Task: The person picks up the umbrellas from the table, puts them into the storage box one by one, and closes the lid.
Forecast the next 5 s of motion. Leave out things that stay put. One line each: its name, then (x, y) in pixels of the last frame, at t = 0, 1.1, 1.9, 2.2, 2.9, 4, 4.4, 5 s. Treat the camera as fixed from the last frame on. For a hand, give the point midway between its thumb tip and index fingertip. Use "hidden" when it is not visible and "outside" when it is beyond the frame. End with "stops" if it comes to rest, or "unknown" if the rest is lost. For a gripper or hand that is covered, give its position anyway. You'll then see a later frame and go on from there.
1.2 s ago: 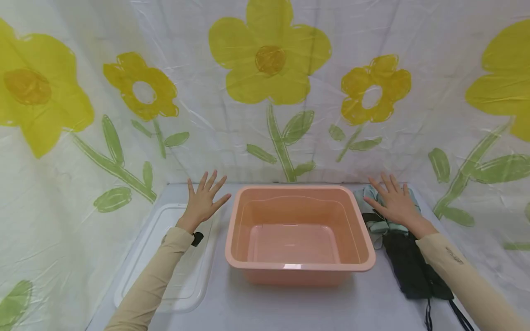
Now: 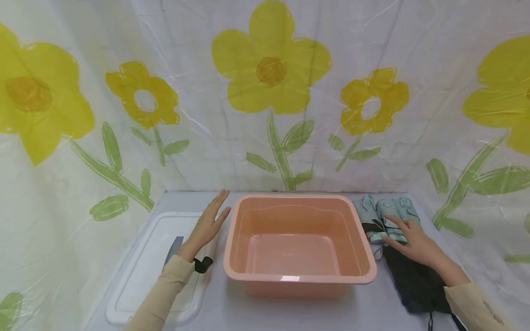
black folded umbrella: (408, 280) (408, 280) (408, 280) (405, 279) (402, 279) (390, 252) (389, 246) (380, 233)
left hand: (226, 201) (238, 215) stops
right hand: (383, 228) (385, 257) (384, 267) (385, 263) (383, 259) (372, 230) (371, 221) (365, 209)

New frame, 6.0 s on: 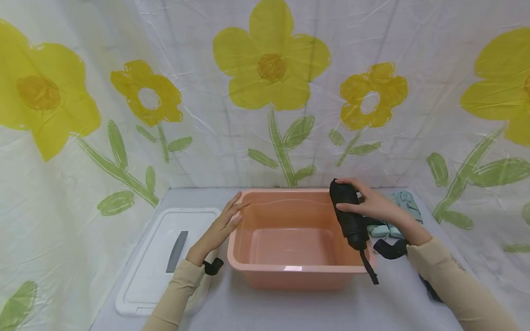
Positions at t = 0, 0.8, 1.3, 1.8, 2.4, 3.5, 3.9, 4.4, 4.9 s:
black folded umbrella: (349, 215) (328, 223) (315, 222) (303, 224) (291, 229) (273, 240) (269, 247) (266, 247) (261, 246)
right hand: (335, 194) (310, 202) (298, 202) (285, 205) (275, 211) (259, 223) (255, 231) (253, 231) (250, 231)

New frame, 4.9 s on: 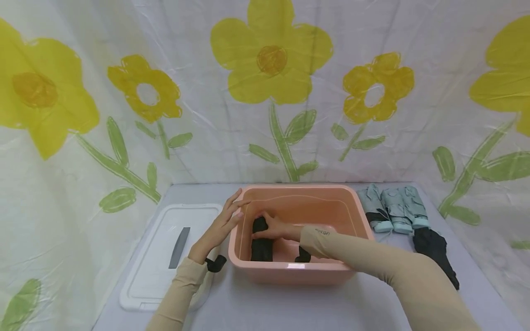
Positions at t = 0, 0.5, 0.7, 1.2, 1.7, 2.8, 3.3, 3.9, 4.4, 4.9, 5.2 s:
right hand: (252, 228) (254, 225) (254, 224) (252, 220) (256, 208) (298, 188) (315, 189) (337, 190) (360, 192) (377, 205) (386, 215)

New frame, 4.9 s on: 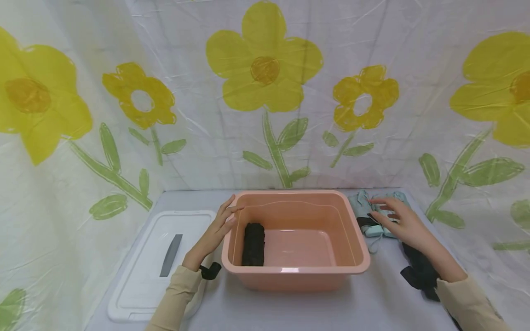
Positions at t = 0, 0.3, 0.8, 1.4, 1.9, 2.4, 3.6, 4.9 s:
black folded umbrella with loose folds: (422, 266) (422, 266) (422, 266) (422, 266) (422, 266) hidden (421, 262) (390, 237)
right hand: (367, 208) (376, 218) (385, 232) (395, 245) (404, 249) unknown

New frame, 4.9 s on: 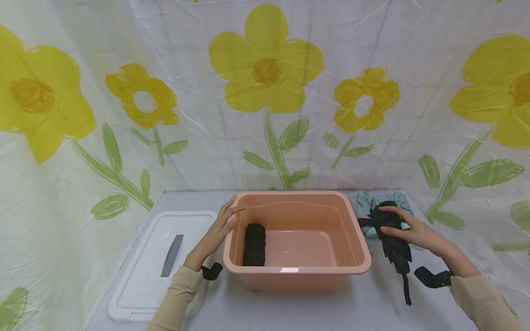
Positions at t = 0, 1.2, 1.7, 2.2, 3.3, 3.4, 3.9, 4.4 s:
black folded umbrella with loose folds: (393, 235) (368, 220) (365, 215) (349, 213) (314, 216) (310, 217) (298, 223) (288, 229)
right hand: (379, 218) (359, 201) (355, 196) (338, 196) (301, 199) (298, 199) (286, 206) (275, 213)

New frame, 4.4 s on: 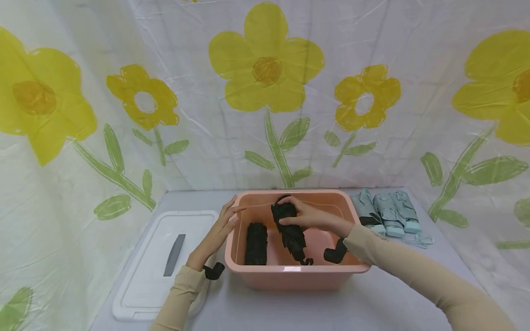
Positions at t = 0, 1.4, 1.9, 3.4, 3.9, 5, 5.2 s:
black folded umbrella with loose folds: (289, 228) (278, 244) stops
right hand: (276, 212) (267, 232) (267, 234) (281, 213) (297, 195) (349, 188) (353, 193)

